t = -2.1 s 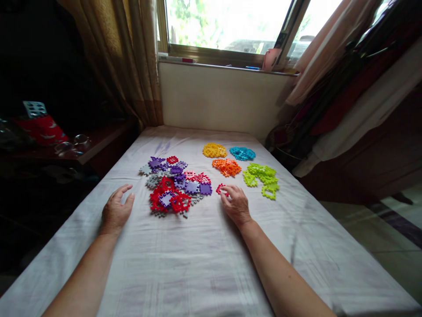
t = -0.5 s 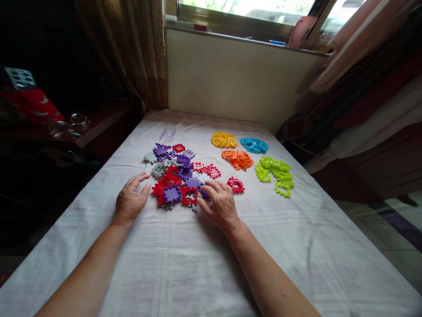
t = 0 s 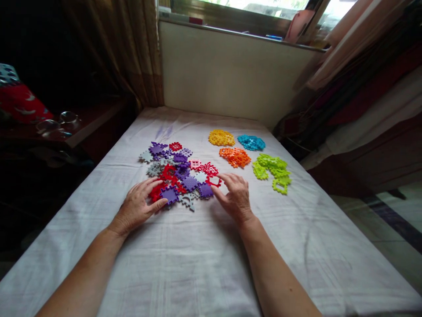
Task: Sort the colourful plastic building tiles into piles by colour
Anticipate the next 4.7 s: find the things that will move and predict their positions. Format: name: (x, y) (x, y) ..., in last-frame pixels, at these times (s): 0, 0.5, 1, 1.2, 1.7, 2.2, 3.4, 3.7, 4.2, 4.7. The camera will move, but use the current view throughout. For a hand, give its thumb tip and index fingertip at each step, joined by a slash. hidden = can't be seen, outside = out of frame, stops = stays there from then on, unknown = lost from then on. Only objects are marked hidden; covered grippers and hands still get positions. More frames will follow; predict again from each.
red square frame tile: (214, 180) (235, 182) (236, 182) (236, 182) (236, 182) hidden hidden hidden hidden hidden
red toothed tile: (156, 193) (155, 195) (152, 195) (165, 195) (194, 187) (232, 182) (237, 182) (237, 182) hidden hidden
solid red tile: hidden hidden hidden hidden hidden hidden (165, 186) (181, 196) (236, 187) (238, 189)
left hand: (165, 200)/(162, 183) (159, 205)/(157, 191) (147, 194)/(143, 197) (161, 196)/(156, 198) (172, 202)/(169, 182) (161, 195)/(158, 180) (159, 193)/(160, 190) (170, 197)/(174, 195) (173, 198)/(175, 186) (174, 199)/(176, 192)
right hand: (212, 186)/(215, 178) (235, 182)/(240, 179) (227, 181)/(223, 179) (205, 191)/(202, 186) (205, 189)/(202, 191) (238, 183)/(236, 184) (221, 185)/(218, 184) (192, 202)/(190, 194) (242, 187)/(243, 192) (246, 180)/(242, 182)

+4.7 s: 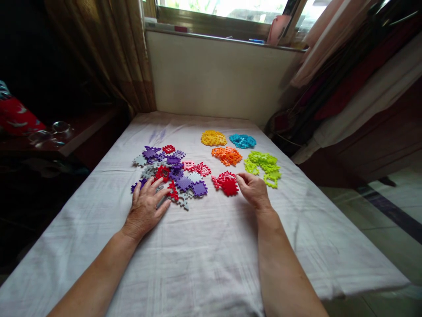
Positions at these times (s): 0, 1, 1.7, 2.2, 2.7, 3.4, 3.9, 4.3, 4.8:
red cut-out tile: (171, 190) (232, 175) (238, 195) (238, 195) (238, 195) (238, 195) hidden hidden hidden
red open frame tile: (162, 173) (162, 173) (161, 174) (193, 188) (241, 172) hidden hidden hidden hidden
small red tile: hidden hidden hidden (159, 175) (159, 175) (163, 176) (194, 191) (232, 175) hidden
left hand: (168, 200)/(170, 193) (156, 186)/(154, 176) (156, 176)/(155, 172) (181, 192)/(187, 185) (160, 181)/(157, 172) (158, 181)/(156, 181) (186, 192)/(187, 190) (202, 196)/(201, 178) (188, 201)/(190, 188)
right hand: (237, 177)/(234, 179) (238, 173)/(235, 175) (240, 175)/(236, 176) (194, 194)/(192, 187) (245, 174)/(244, 173) (246, 171)/(244, 181) (199, 191)/(197, 181) (226, 175)/(225, 169) (240, 175)/(239, 171)

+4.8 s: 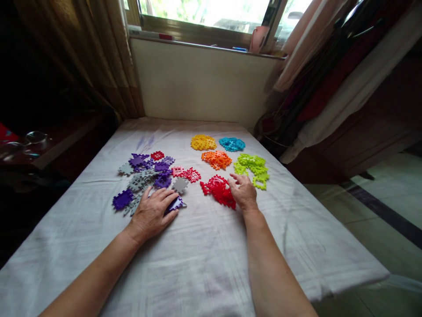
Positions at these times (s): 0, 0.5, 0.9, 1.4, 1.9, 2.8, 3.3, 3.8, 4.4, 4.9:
red lattice tile: (193, 175) (187, 173) (188, 176) (190, 175) (217, 181) hidden hidden hidden hidden hidden
red lattice tile: hidden hidden hidden hidden (193, 176) (193, 174) (207, 176) hidden hidden hidden
red square window tile: (178, 172) (178, 172) (178, 172) (178, 172) (178, 172) (178, 172) (178, 172) (182, 170) (209, 176) hidden
left hand: (177, 210)/(179, 196) (172, 208)/(170, 199) (171, 206)/(170, 197) (170, 205)/(170, 197) (170, 205)/(169, 197) (170, 205)/(171, 197) (170, 205)/(170, 197) (170, 205)/(170, 198) (162, 199)/(164, 193) (99, 181)/(107, 180)
right hand: (229, 180)/(229, 176) (186, 177)/(187, 168) (190, 175)/(190, 173) (190, 178)/(193, 174) (228, 179)/(227, 182) (194, 178)/(197, 175) (201, 176)/(201, 171) (183, 174)/(185, 168) (212, 175)/(212, 169) (161, 158)/(156, 151)

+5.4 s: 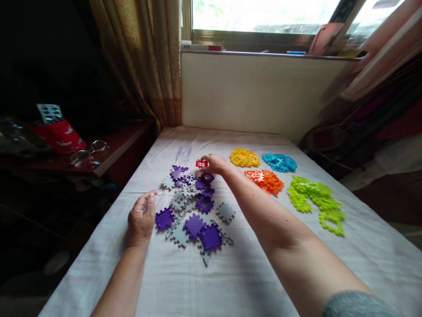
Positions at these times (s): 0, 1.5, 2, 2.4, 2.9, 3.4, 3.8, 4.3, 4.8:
pile of red tiles: hidden (258, 207) (238, 192) (220, 174) (215, 158) (219, 161) stops
red triangle tile: hidden (237, 213) (224, 200) (209, 187) (209, 187) (201, 176) (201, 169) (203, 163) (203, 163)
heap of purple and grey tiles: (190, 210) (191, 215) (185, 211) (182, 208) (178, 208) (178, 208) (178, 208) (177, 209) (186, 218)
left hand: (151, 196)/(154, 193) (211, 201)/(206, 191) (218, 220)/(220, 210) (213, 222)/(215, 211) (215, 223)/(215, 211) (216, 222)/(215, 211) (217, 222)/(215, 212) (215, 218)/(214, 213) (179, 185)/(176, 178)
right hand: (199, 172)/(201, 162) (247, 221)/(250, 194) (229, 204)/(234, 183) (214, 183)/(220, 168) (208, 165)/(215, 153) (205, 177)/(207, 172) (199, 172)/(198, 166) (180, 173)/(173, 167) (207, 192)/(199, 189)

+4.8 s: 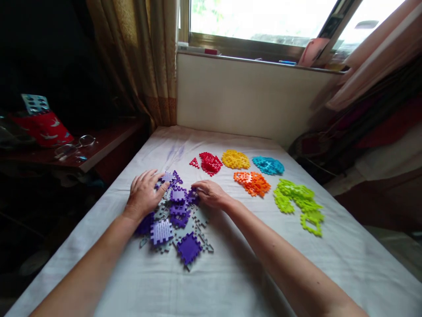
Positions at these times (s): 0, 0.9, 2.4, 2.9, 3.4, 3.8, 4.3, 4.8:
heap of purple and grey tiles: (173, 217) (187, 228) (180, 218) stops
solid purple tile: hidden hidden (244, 201) (247, 209) (247, 209) hidden hidden hidden
purple patterned tile: hidden hidden (204, 200) (207, 198) (247, 202) (251, 204) hidden hidden
purple window tile: hidden hidden (217, 200) (217, 200) (217, 200) (216, 200) (241, 199) (243, 200)
left hand: (168, 183)/(165, 176) (183, 265)/(182, 220) (126, 190)/(130, 186) (119, 189)/(126, 184) (122, 190)/(126, 184) stops
right hand: (196, 192)/(189, 189) (214, 242)/(210, 224) (235, 197)/(235, 191) (211, 204)/(212, 197) (249, 208)/(248, 198) (216, 207)/(214, 196) (241, 202)/(242, 194) (217, 217)/(218, 208)

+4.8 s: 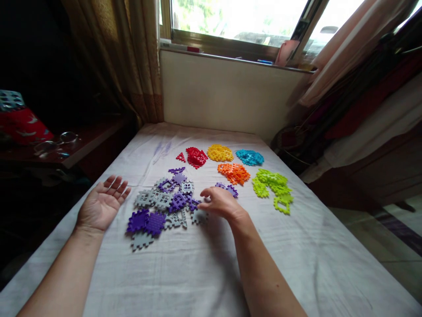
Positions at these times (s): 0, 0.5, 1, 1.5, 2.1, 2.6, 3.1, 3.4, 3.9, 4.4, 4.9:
purple cut-out tile: (194, 204) (202, 200) (231, 193) (230, 196) hidden hidden hidden hidden hidden hidden hidden
purple square tile: (178, 203) (178, 203) (178, 203) (176, 203) (188, 192) (231, 191) (231, 194) (231, 195) (231, 195) (231, 195) hidden
purple lattice tile: hidden hidden hidden hidden (173, 207) (173, 207) (173, 207) (174, 208) (175, 205) (187, 201) (221, 191)
right hand: (200, 205)/(201, 197) (206, 201)/(206, 203) (233, 193)/(234, 195) (177, 210)/(173, 195) (195, 192)/(194, 195) (235, 185)/(233, 184) (214, 183)/(211, 184) (170, 216)/(177, 202) (172, 215)/(173, 203) (188, 205)/(188, 189) (224, 197)/(218, 185)

